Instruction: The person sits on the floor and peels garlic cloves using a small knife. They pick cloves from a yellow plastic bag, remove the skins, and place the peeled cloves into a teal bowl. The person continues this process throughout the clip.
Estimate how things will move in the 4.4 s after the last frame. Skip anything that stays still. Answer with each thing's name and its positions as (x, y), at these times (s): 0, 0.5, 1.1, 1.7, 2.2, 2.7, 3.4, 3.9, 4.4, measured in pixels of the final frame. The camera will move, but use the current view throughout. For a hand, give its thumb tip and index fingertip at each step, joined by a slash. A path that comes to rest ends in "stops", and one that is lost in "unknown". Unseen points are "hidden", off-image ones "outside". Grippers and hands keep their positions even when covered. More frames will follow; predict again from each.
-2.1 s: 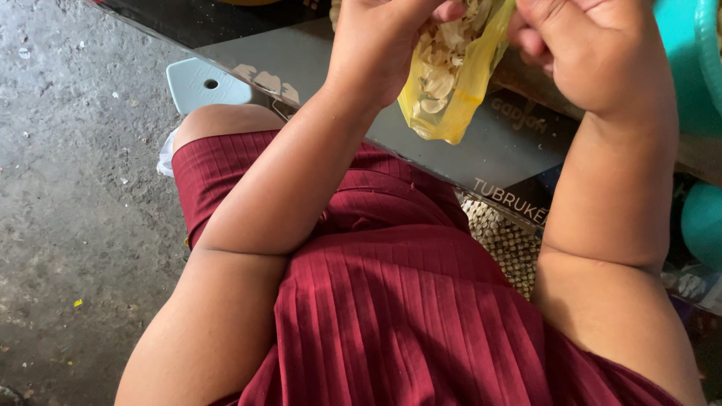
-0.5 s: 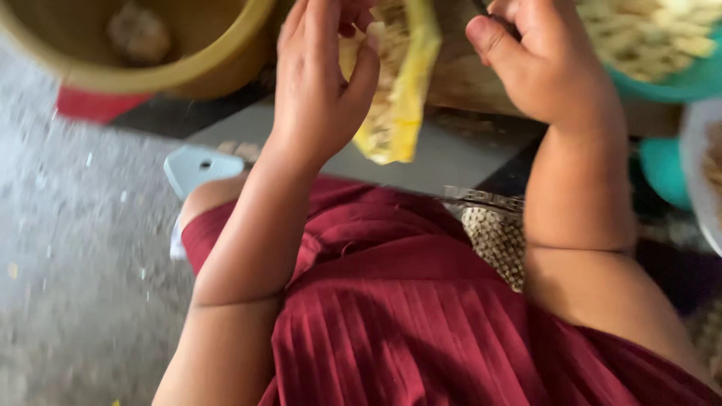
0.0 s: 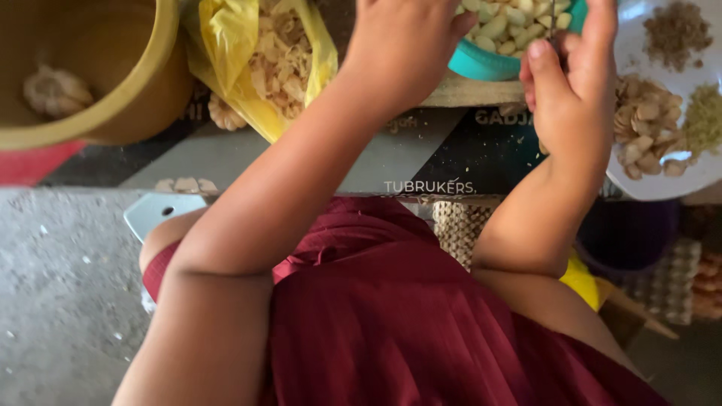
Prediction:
small wooden-handled knife: (553, 32) (397, 76) (333, 112) hidden hidden (322, 95) (335, 87) hidden hidden
partial garlic bulb: (226, 112) (235, 143) (225, 159) (212, 146) (262, 87) (265, 71) (277, 59) (254, 78) hidden
left hand: (455, 25)/(444, 7) (232, 135)/(224, 130) (227, 143)/(239, 126) (245, 134)/(234, 122) (251, 60)/(255, 60) (250, 46)/(257, 48) (258, 52)/(266, 56) (247, 71)/(245, 70) (245, 71)/(247, 75)
right hand: (539, 57)/outside (399, 89)/(398, 55) (314, 119)/(319, 110) (254, 127)/(262, 113) (266, 51)/(273, 56) (262, 30)/(275, 41) (298, 2)/(309, 30) unknown

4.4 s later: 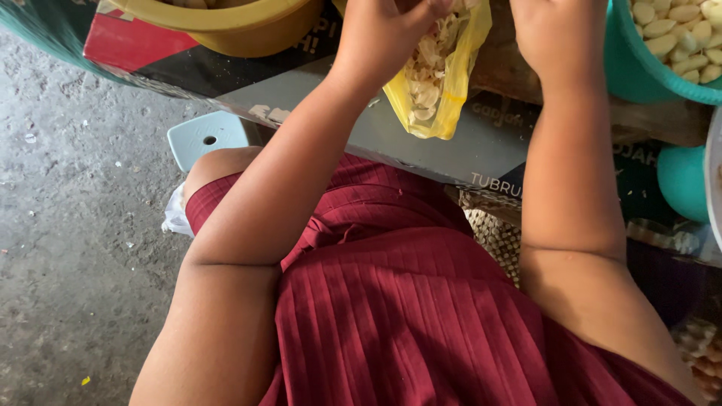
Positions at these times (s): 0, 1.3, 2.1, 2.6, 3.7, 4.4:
small wooden-handled knife: hidden (547, 6) (502, 5) (540, 8) (414, 29) (411, 28)
slender garlic clove: hidden (429, 11) (439, 19) (432, 22) (408, 13) (419, 24)
garlic clove with loose papery skin: hidden hidden (461, 18) (521, 8) (538, 8) (538, 8)
left hand: outside/(434, 3) (432, 16)/outside (439, 28)/(438, 16) (433, 32)/(429, 8) (397, 33)/(399, 8) (405, 42)/(403, 24)
right hand: outside (510, 4)/outside (459, 19)/(466, 6) (523, 11)/(541, 4) (441, 52)/(419, 1) (437, 47)/(427, 16)

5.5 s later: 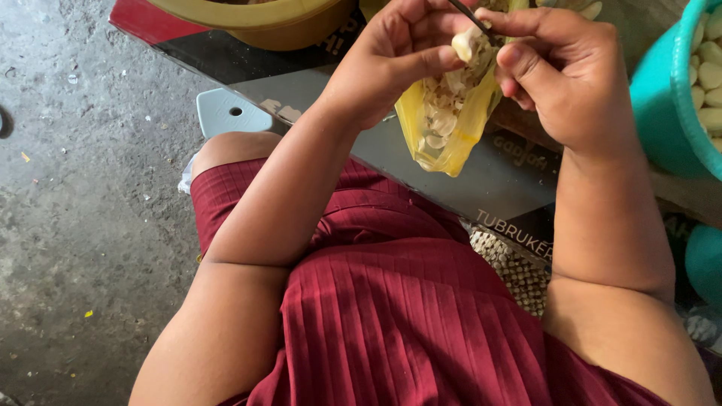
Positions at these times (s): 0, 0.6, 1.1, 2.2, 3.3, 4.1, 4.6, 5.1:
small wooden-handled knife: (478, 23) (529, 11) (480, 23) (467, 39) (439, 14) (474, 8) (448, 38) (455, 25)
slender garlic clove: (464, 45) (447, 60) (441, 21) (444, 23) (450, 29) (431, 44) (427, 26) (438, 40)
left hand: (449, 53)/(460, 15) (447, 71)/(464, 21) (434, 35)/(436, 6) (440, 38)/(440, 15) (443, 41)/(438, 6) (447, 50)/(444, 12) (436, 37)/(423, 15) (430, 45)/(429, 25)
right hand: (500, 49)/(488, 28) (535, 25)/outside (485, 38)/(497, 13) (481, 56)/(463, 12) (475, 46)/(452, 9) (494, 38)/outside (473, 67)/(459, 17) (473, 46)/(451, 13)

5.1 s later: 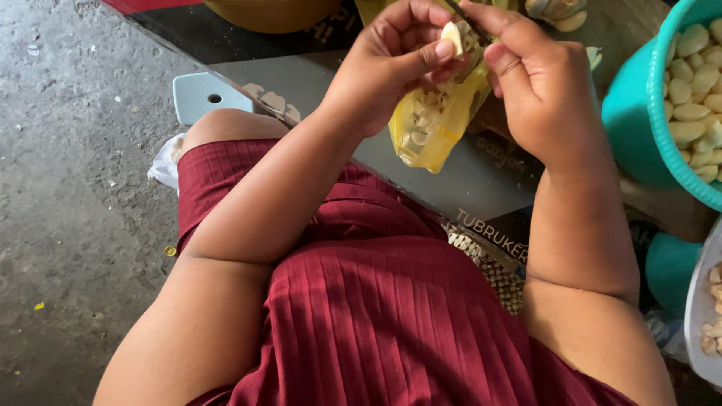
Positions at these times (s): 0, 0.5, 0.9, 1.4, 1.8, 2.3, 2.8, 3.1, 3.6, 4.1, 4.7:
small wooden-handled knife: (472, 25) (467, 36) (464, 44) (493, 31) (487, 35) (479, 41) (466, 44) (465, 45) (463, 46) stops
slender garlic clove: (451, 38) (447, 35) (452, 35) (463, 50) (455, 28) (453, 29) (447, 32) (451, 31) (444, 30) (443, 26) hidden
left hand: (443, 43)/(444, 23) (432, 41)/(442, 16) (446, 47)/(448, 24) (451, 53)/(456, 32) (438, 31)/(447, 18) (448, 39)/(454, 24) (438, 36)/(450, 23) (436, 33)/(445, 24) (424, 25)/(440, 20) (427, 29)/(433, 23) (431, 36)/(435, 24)
right hand: (488, 48)/(470, 12) (493, 43)/(493, 6) (483, 67)/(472, 27) (503, 41)/(484, 10) (501, 45)/(506, 2) (488, 55)/(475, 24) (482, 61)/(473, 19) (488, 51)/(475, 23) (501, 41)/(499, 34) (475, 65)/(466, 28) (472, 71)/(468, 34)

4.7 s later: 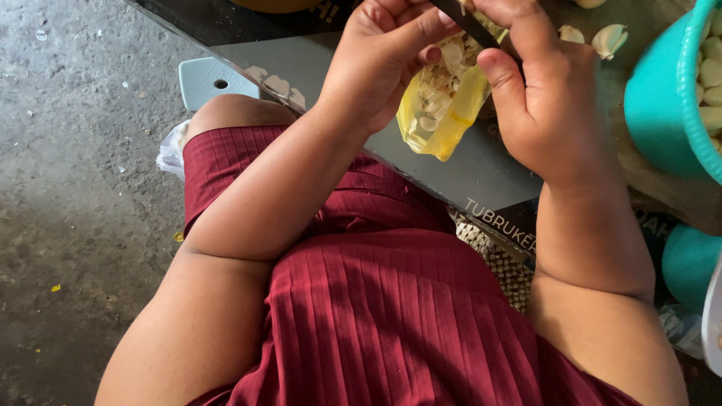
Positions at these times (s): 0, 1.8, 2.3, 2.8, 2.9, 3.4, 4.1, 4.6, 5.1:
small wooden-handled knife: (474, 27) (690, 50) outside outside outside outside outside outside outside
plump garlic clove: (571, 35) (571, 35) hidden hidden hidden outside outside outside (514, 7)
left hand: (441, 14)/(446, 0) (595, 63)/(613, 27) unknown
right hand: (488, 53)/(484, 12) (667, 79)/outside outside (711, 150)/outside (710, 133)/outside (672, 27)/outside (596, 28)/outside (567, 30)/outside (559, 43)/outside

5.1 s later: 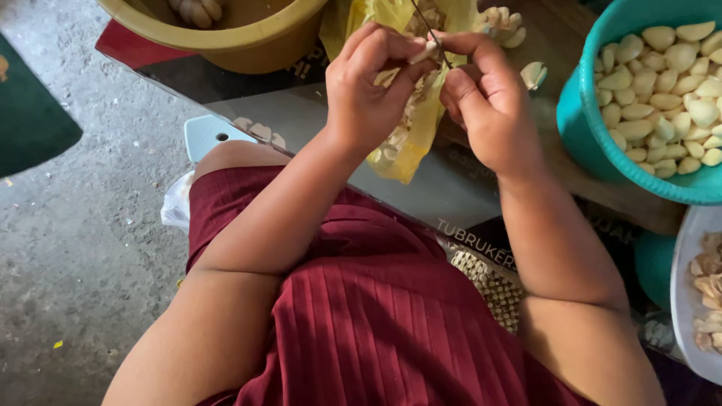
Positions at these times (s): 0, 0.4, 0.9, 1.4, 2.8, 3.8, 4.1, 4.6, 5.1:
small wooden-handled knife: (435, 41) (437, 53) (433, 51) (433, 45) (404, 60) (454, 48) (414, 62) (420, 57) (483, 38)
plump garlic clove: (424, 52) (422, 64) (415, 77) (407, 58) stops
left hand: (425, 57)/(414, 46) (430, 76)/(419, 58) (415, 88)/(410, 65) (419, 69)/(405, 44) (409, 68)/(383, 26) (409, 65)/(400, 40) (411, 65)/(406, 46) (413, 72)/(407, 49) (404, 70)/(396, 47)
right hand: (450, 74)/(439, 40) (450, 76)/(446, 65) (449, 75)/(438, 61) (450, 72)/(440, 52) (423, 84)/(411, 44) (461, 65)/(454, 36) (435, 87)/(425, 40) (434, 76)/(417, 41) (485, 56)/(475, 28)

